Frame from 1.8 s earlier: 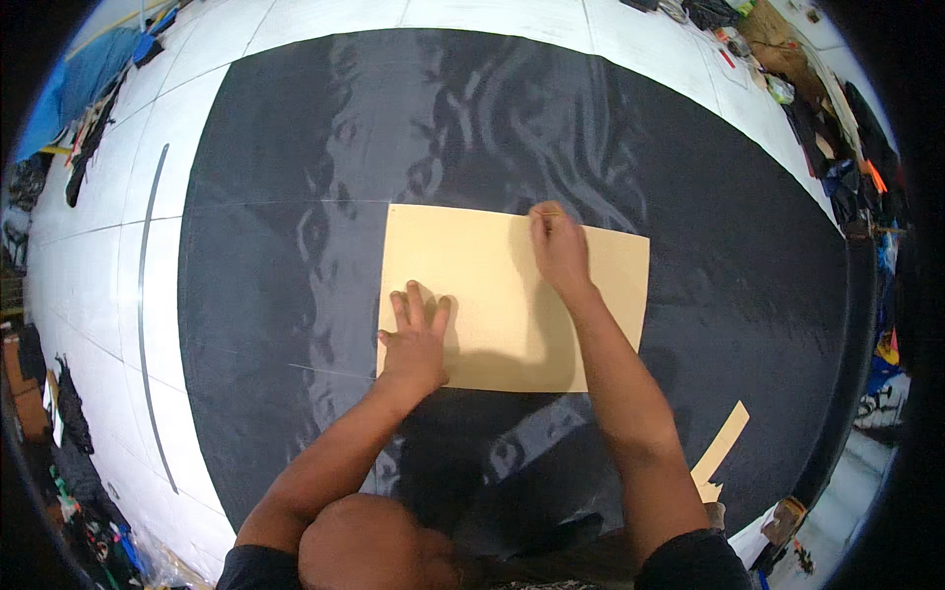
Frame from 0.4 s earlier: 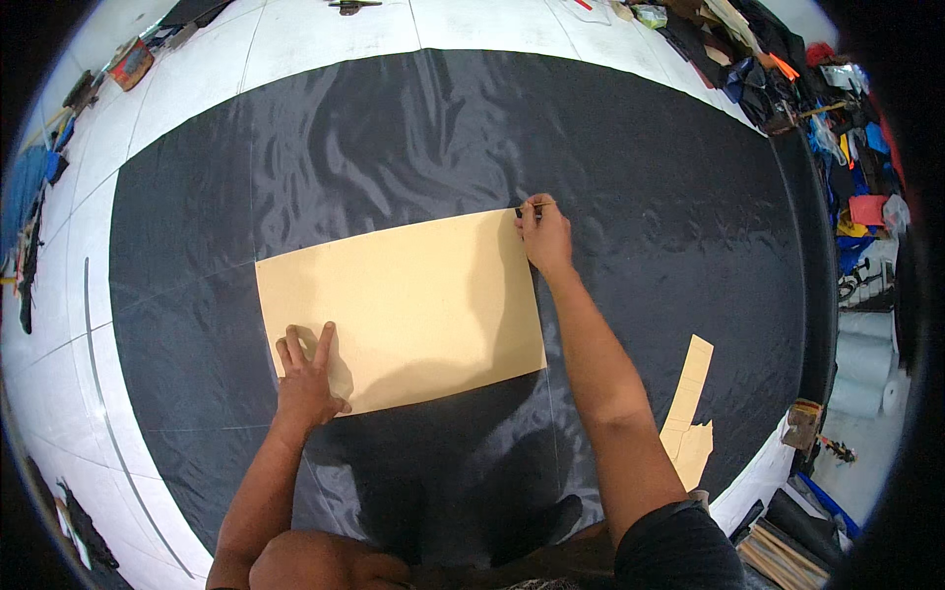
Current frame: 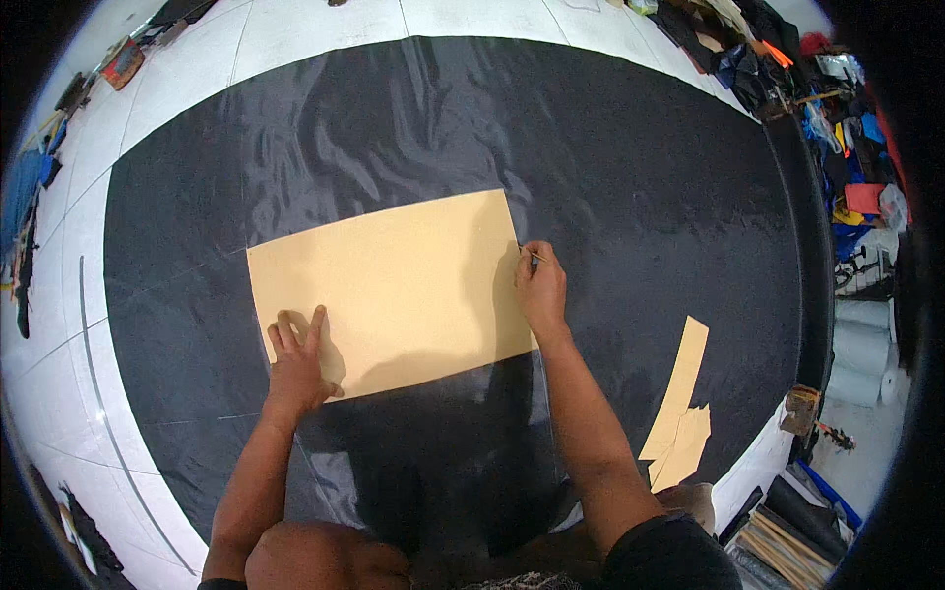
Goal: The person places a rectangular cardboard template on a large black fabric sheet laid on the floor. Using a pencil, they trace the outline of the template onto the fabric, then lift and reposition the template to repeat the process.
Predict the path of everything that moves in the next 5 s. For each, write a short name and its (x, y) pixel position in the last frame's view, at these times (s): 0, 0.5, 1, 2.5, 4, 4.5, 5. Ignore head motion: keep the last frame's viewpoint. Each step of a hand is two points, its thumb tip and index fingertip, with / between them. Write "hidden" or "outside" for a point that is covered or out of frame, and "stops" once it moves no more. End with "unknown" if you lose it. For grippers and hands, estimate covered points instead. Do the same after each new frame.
large rectangular cardboard template: (390, 295) (390, 295) (390, 295) (367, 147) stops
pencil: (533, 255) (538, 308) (548, 352) (437, 195) (425, 197) (424, 196) (442, 190)
left hand: (335, 399)/(318, 308) (332, 395)/(315, 304) (328, 390)/(315, 297) (332, 214)/(310, 194) unknown
right hand: (525, 249)/(528, 245) (535, 304)/(537, 300) (541, 348)/(545, 341) (425, 222)/(429, 197) (411, 222)/(414, 199) (411, 222)/(414, 197) (424, 221)/(423, 195)

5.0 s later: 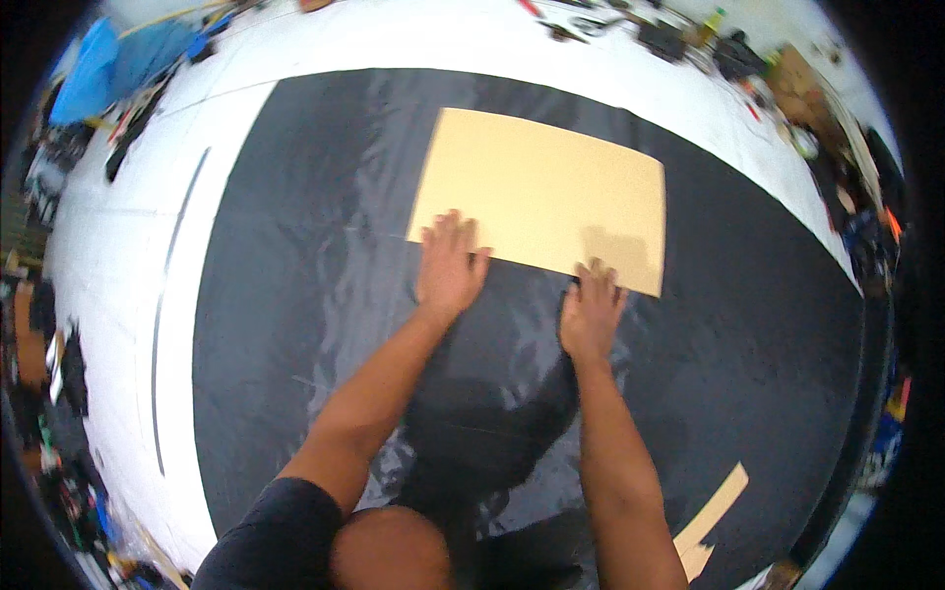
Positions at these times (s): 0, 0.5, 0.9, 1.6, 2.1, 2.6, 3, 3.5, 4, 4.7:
pencil: (600, 270) (601, 270) (602, 275) (592, 271) (587, 270) (588, 269) (586, 236) (484, 108) (466, 110) (634, 157)
left hand: (485, 249)/(467, 220) (493, 252)/(475, 223) (493, 255)/(476, 226) (480, 255)/(462, 224) (475, 252)/(456, 222) (482, 256)/(460, 224) (489, 266)/(467, 233) (499, 274)/(478, 240) (499, 277)/(478, 244) (482, 279)/(462, 242)
right hand: (573, 291)/(582, 266) (581, 290)/(589, 266) (580, 292)/(589, 270) (569, 292)/(580, 269) (564, 290)/(573, 267) (564, 291)/(575, 268) (581, 256)/(587, 234) (471, 106)/(472, 111) (458, 110)/(459, 114) (619, 155)/(620, 159)

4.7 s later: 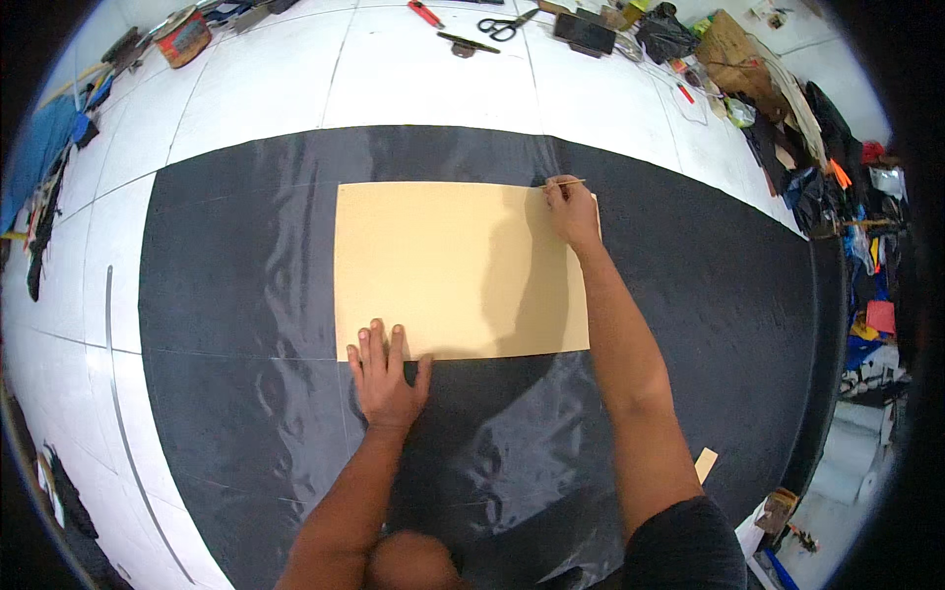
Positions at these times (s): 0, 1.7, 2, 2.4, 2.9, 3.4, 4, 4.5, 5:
large rectangular cardboard template: (464, 270) (464, 270) (464, 270) (464, 270) (472, 258) (283, 473) (274, 519) stops
pencil: (570, 181) (615, 281) (618, 332) (616, 345) (626, 451) (603, 504) hidden hidden (619, 560)
right hand: (553, 183)/(554, 184) (612, 279)/(612, 273) (611, 336)/(611, 328) (611, 347)/(612, 340) (621, 456)/(622, 449) (591, 515)/(593, 503) (589, 482)/(590, 467) (583, 474)/(584, 461) (608, 568)/(612, 553)

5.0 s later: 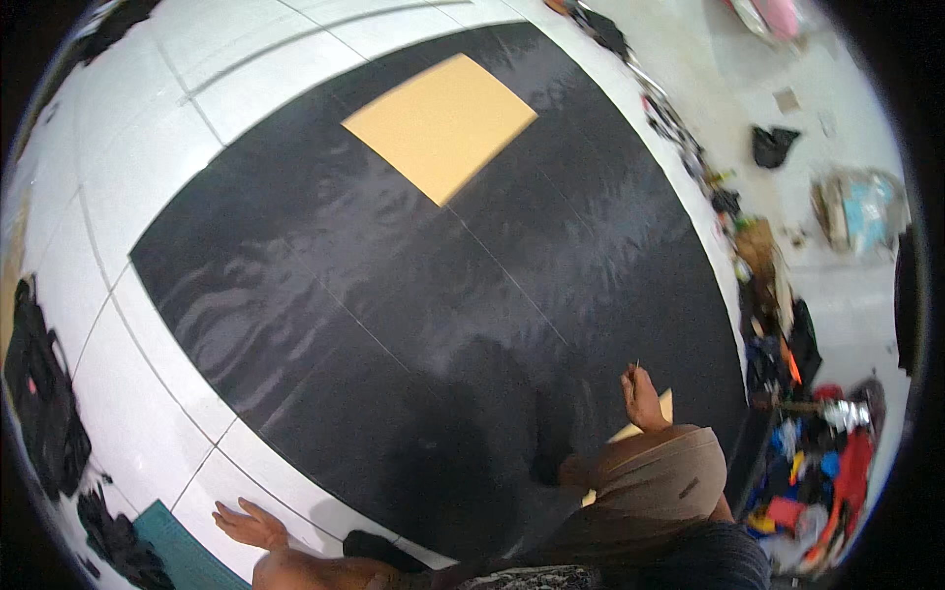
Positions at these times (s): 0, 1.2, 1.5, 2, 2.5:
pencil: (636, 370) (588, 479) (594, 503) (598, 521) (614, 509)
stack of small cardboard pattern pieces: (605, 472) (583, 461) (598, 481) (615, 508) (635, 520)
left hand: (237, 499)/(213, 503) (192, 425)/(175, 407) (248, 432)/(254, 408) (454, 500)/(465, 482) (447, 507)/(458, 483)
right hand: (623, 380)/(626, 370) (580, 483)/(589, 474) (582, 505)/(590, 498) (588, 529)/(598, 521) (603, 514)/(606, 509)

